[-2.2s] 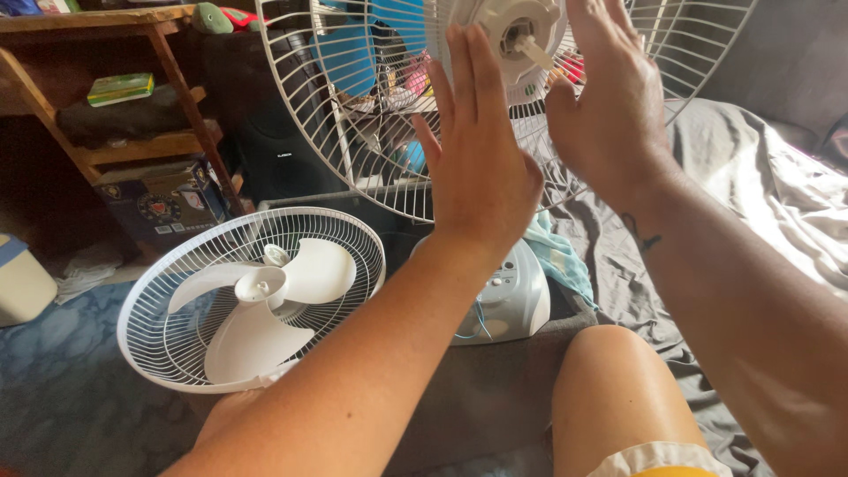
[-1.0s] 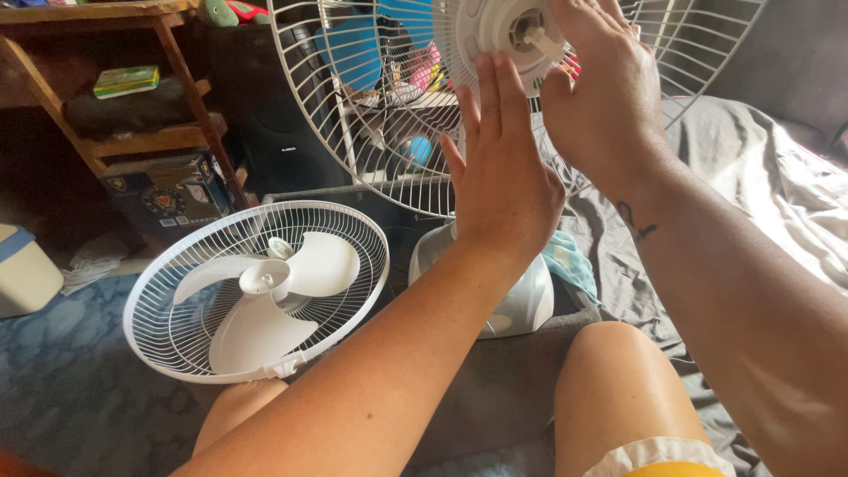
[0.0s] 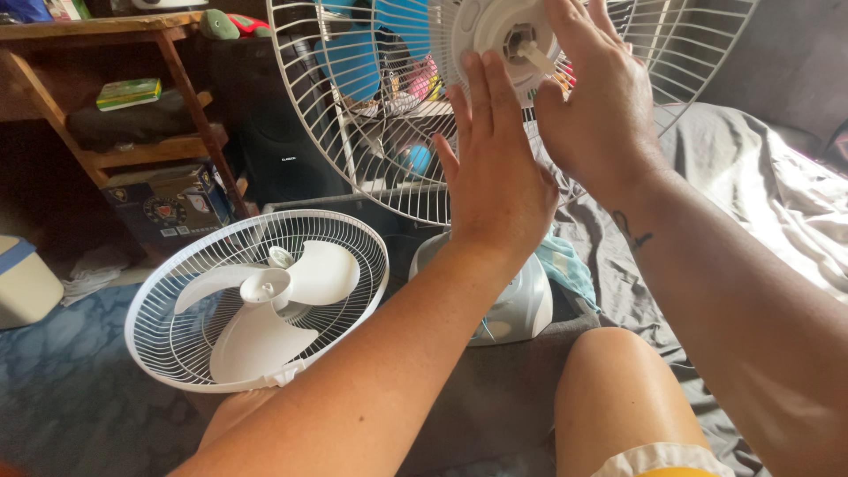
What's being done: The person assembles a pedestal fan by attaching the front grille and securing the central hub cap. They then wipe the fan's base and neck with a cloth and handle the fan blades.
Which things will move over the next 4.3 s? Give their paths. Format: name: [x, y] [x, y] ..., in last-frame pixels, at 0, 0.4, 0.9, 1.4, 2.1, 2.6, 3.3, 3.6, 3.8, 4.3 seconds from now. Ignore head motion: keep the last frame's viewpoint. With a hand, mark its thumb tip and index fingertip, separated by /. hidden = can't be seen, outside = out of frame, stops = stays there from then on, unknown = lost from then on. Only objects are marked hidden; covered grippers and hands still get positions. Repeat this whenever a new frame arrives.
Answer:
left hand: [530, 164]/[487, 56] [529, 117]/[500, 14] [525, 152]/[499, 43] [511, 147]/[491, 33] [525, 125]/[507, 18] [525, 171]/[497, 57] [513, 173]/[486, 66] [513, 164]/[489, 53] [522, 155]/[494, 40] [529, 177]/[500, 66]
right hand: [553, 90]/outside [556, 120]/[581, 10] [561, 107]/outside [555, 106]/outside [553, 128]/[567, 25] [559, 104]/[566, 5] [558, 86]/outside [555, 91]/outside [557, 109]/[566, 5] [558, 90]/outside

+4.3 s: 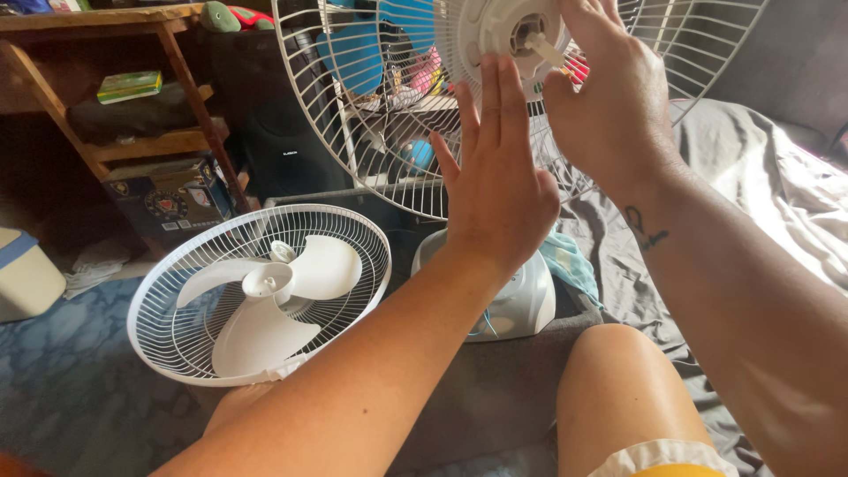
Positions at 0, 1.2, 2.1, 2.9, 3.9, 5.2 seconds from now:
left hand: [530, 172]/[501, 58] [518, 131]/[490, 21] [512, 141]/[494, 26] [516, 150]/[490, 37] [519, 130]/[498, 17] [499, 119]/outside
right hand: [560, 83]/outside [554, 109]/[562, 3] [553, 112]/[560, 8] [556, 103]/[561, 3] [548, 112]/[560, 10] [544, 125]/[560, 34]

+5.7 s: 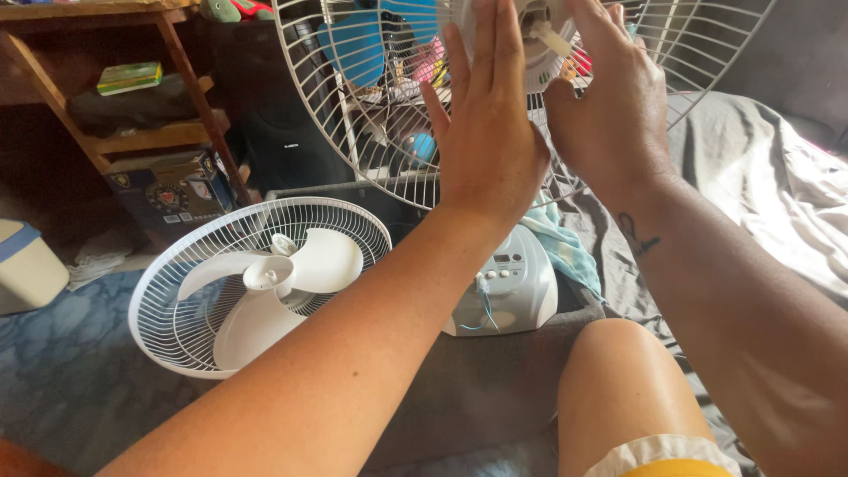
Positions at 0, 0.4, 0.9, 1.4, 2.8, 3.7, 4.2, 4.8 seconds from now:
left hand: [512, 120]/outside [517, 91]/outside [518, 121]/[513, 0] [512, 105]/outside [521, 92]/[493, 12] [519, 4]/[504, 20] [492, 14]/[486, 48] outside/[507, 23]
right hand: [565, 87]/outside [556, 120]/[572, 31] [560, 101]/[574, 11] [563, 103]/[564, 39] [555, 57]/[562, 14] [565, 58]/[560, 19] outside/[568, 12] outside/[559, 6]

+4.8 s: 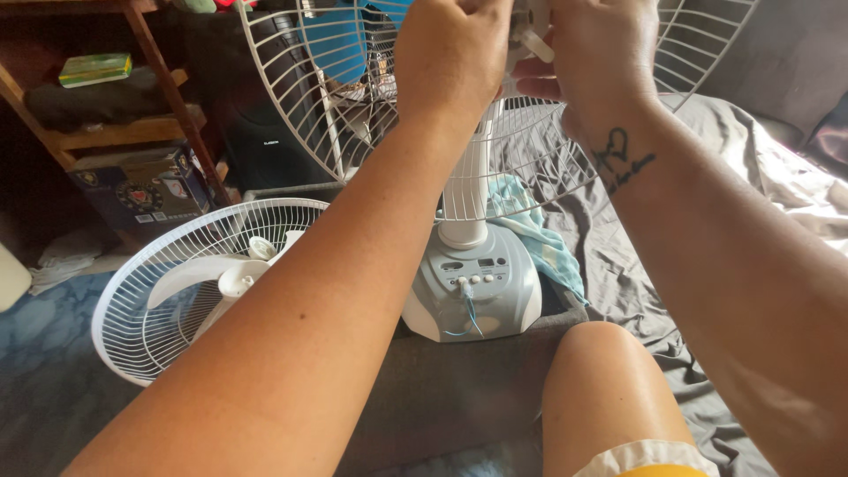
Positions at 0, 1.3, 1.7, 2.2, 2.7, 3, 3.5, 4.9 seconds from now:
white plastic grille lock nut: [523, 24] [521, 0] [530, 2] [517, 3] [505, 12] [494, 19] [517, 12] [516, 20]
left hand: outside/[490, 20] [491, 8]/outside outside outside/[515, 55] outside/[556, 56] outside/[554, 2] outside/[563, 14] outside/[494, 39]
right hand: outside/[542, 2] outside/[541, 3] [553, 19]/[526, 27] outside outside outside outside outside/[522, 73]

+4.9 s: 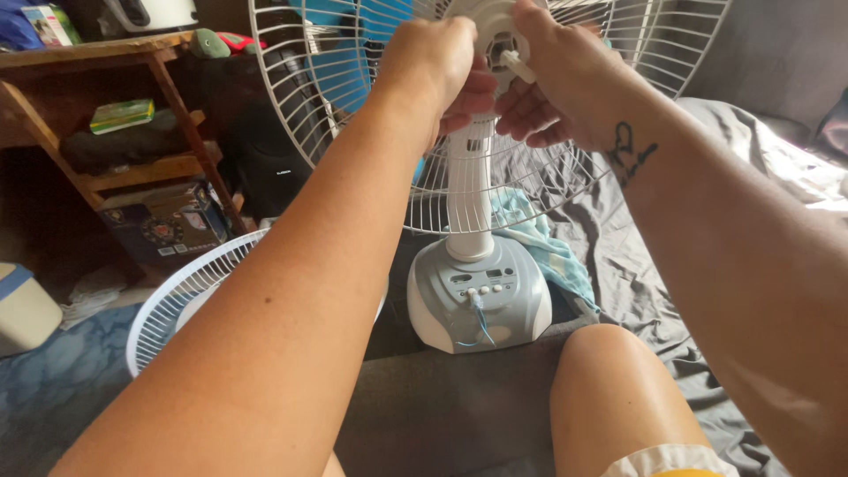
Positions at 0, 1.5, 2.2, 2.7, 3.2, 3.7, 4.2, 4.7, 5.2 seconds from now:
white plastic grille lock nut: [501, 49] [523, 45] [495, 55] [488, 48] [502, 56] [487, 54] [493, 61] [494, 60] [503, 66]
left hand: [467, 32]/[483, 67] outside/[502, 28] [477, 18]/[502, 86] [461, 16]/[530, 34] [484, 16]/[534, 54] [473, 77]/[484, 81] [465, 54]/[484, 97] [475, 30]/[481, 84] [489, 23]/[492, 79]
right hand: outside/[510, 95] [537, 44]/[473, 88] [486, 9]/[536, 46] [478, 5]/[516, 8] [496, 18]/[539, 34] [474, 21]/[522, 12] [491, 26]/[524, 33] [491, 15]/[526, 47] [511, 17]/[521, 80]

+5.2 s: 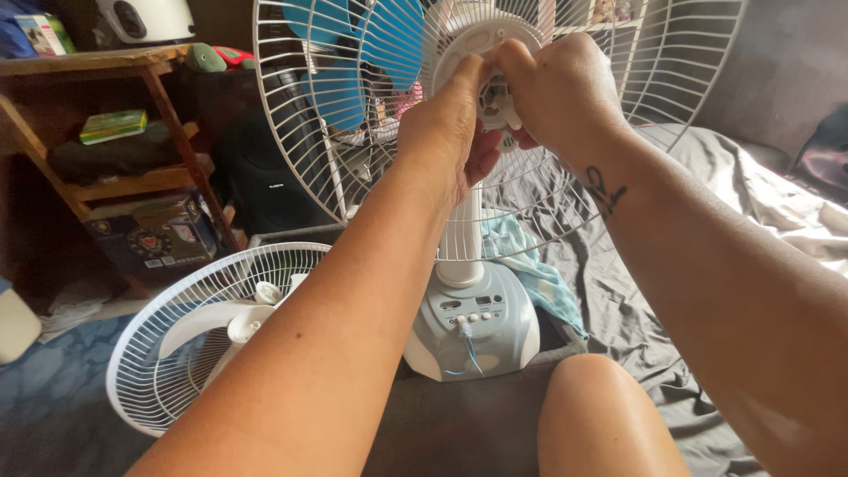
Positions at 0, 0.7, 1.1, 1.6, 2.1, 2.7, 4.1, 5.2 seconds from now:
white plastic grille lock nut: [497, 97] [501, 91] [502, 86] [505, 87] [496, 84] [493, 89] [508, 81] [505, 80]
left hand: [483, 56]/[486, 107] [496, 48]/[475, 94] [502, 42]/[474, 90] [511, 43]/[475, 88] [481, 42]/[472, 112] [438, 79]/[516, 121] [466, 64]/[496, 70] [463, 60]/[503, 123]
right hand: [506, 51]/[515, 111] [514, 48]/[506, 102] [517, 46]/[506, 95] [523, 48]/[506, 100] [541, 47]/[523, 111] [514, 52]/[516, 77] [537, 46]/[540, 63] [539, 50]/[528, 89]

